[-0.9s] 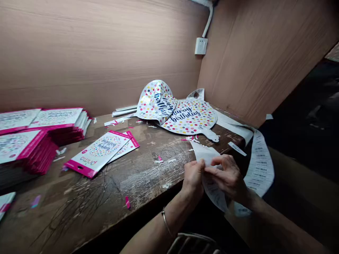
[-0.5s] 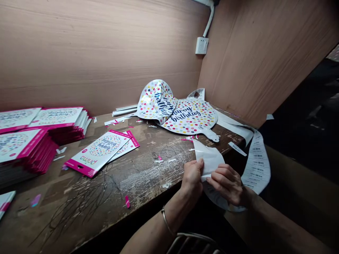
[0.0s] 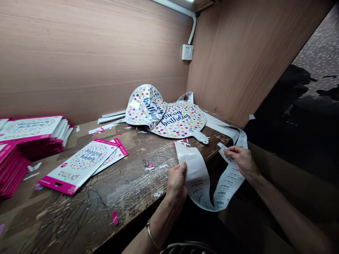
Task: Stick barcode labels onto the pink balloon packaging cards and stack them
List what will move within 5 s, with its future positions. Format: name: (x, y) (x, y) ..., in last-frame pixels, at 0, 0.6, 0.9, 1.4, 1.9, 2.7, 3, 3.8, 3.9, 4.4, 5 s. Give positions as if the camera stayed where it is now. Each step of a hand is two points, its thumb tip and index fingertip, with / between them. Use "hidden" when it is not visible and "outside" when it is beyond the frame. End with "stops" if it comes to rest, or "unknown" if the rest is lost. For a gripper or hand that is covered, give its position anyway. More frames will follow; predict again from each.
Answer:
long white barcode label strip: (215, 201) (214, 203) (211, 194) (211, 193) (211, 196) (213, 196) (216, 198) (215, 199) (215, 201) (212, 198) (210, 198)
left hand: (189, 162)/(190, 165) (187, 162)/(188, 164) (183, 157)/(185, 158) (187, 159)/(189, 164) (192, 162)/(191, 165) (192, 161)/(194, 171) (193, 162)/(195, 172) (192, 162)/(192, 169) (191, 162)/(192, 169) (196, 163)/(194, 164) (194, 164)/(191, 164)
right hand: (223, 153)/(225, 156) (217, 149)/(222, 146) (205, 178)/(200, 171) (205, 177)/(203, 177) (201, 175)/(195, 169) (194, 174)/(196, 175) (197, 174)/(201, 178) (199, 181)/(197, 186) (199, 183)/(195, 187) (201, 173)/(200, 174) (203, 179)/(198, 179)

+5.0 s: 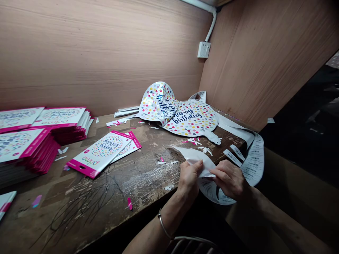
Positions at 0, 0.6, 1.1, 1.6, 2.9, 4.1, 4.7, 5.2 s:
long white barcode label strip: (222, 196) (218, 195) (213, 200) (210, 184) (207, 155) (204, 164) (209, 172) (216, 178)
small white barcode label: hidden hidden hidden hidden hidden hidden (238, 196) (241, 145)
left hand: (207, 161)/(204, 161) (200, 165)/(197, 164) (200, 170)/(198, 169) (189, 157)/(187, 156) (210, 150)/(209, 153) (211, 169)/(210, 176) (205, 160)/(203, 162) (211, 168)/(209, 171)
right hand: (214, 177)/(209, 176) (230, 159)/(233, 165) (218, 154)/(224, 164) (216, 168)/(215, 159) (221, 167)/(214, 162) (214, 185)/(210, 189) (247, 189)/(242, 190) (235, 142)/(241, 144)

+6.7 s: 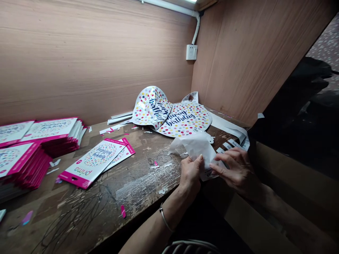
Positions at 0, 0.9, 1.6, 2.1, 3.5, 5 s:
long white barcode label strip: (204, 155) (207, 156) (206, 156) (205, 156) (203, 156) (222, 181)
left hand: (207, 156)/(205, 156) (207, 156)/(207, 162) (205, 153)/(205, 157) (205, 154)/(206, 159) (206, 163)/(208, 157) (226, 223)/(232, 211)
right hand: (217, 168)/(211, 166) (216, 173)/(214, 174) (218, 177)/(211, 178) (212, 176)/(210, 182) (219, 173)/(216, 173) (221, 163)/(224, 163)

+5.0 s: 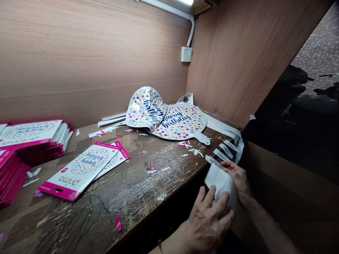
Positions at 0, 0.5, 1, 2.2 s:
long white barcode label strip: (221, 183) (211, 182) (208, 189) (223, 193)
small white barcode label: (214, 162) (210, 169) (208, 168) (214, 162)
left hand: (228, 227)/(234, 214) (212, 203)/(212, 201) (212, 179)/(208, 168) (216, 169)/(211, 157)
right hand: (220, 165)/(222, 165) (213, 168)/(215, 168) (211, 170)/(211, 167) (233, 189)/(232, 192)

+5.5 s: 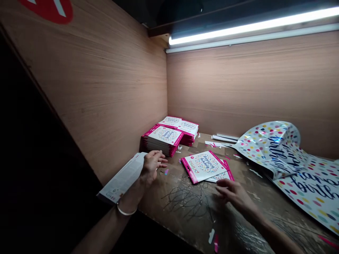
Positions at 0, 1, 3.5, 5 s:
bunch of pink balloon packaging cards: (206, 167) (215, 182) (240, 190) (235, 190)
left hand: (168, 151)/(168, 156) (159, 142)/(160, 142) (222, 185)/(210, 169) (223, 200)/(217, 191)
right hand: (216, 187)/(214, 188) (210, 173)/(210, 166) (251, 211)/(242, 190) (251, 211)/(256, 183)

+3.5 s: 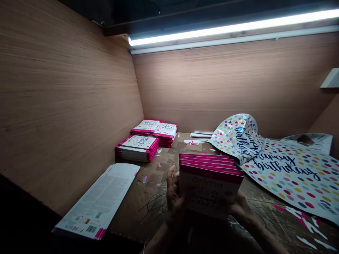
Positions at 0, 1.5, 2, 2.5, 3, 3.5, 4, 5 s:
left hand: (193, 187)/(182, 172) (197, 201)/(192, 192) (198, 203)/(194, 192) (193, 190)/(192, 191) unknown
right hand: (221, 205)/(213, 186) (220, 204)/(222, 176) (238, 193)/(246, 174) (233, 191)/(242, 174) (230, 186)/(240, 170) (230, 184)/(234, 169) (230, 183)/(230, 170) (230, 187)/(240, 173)

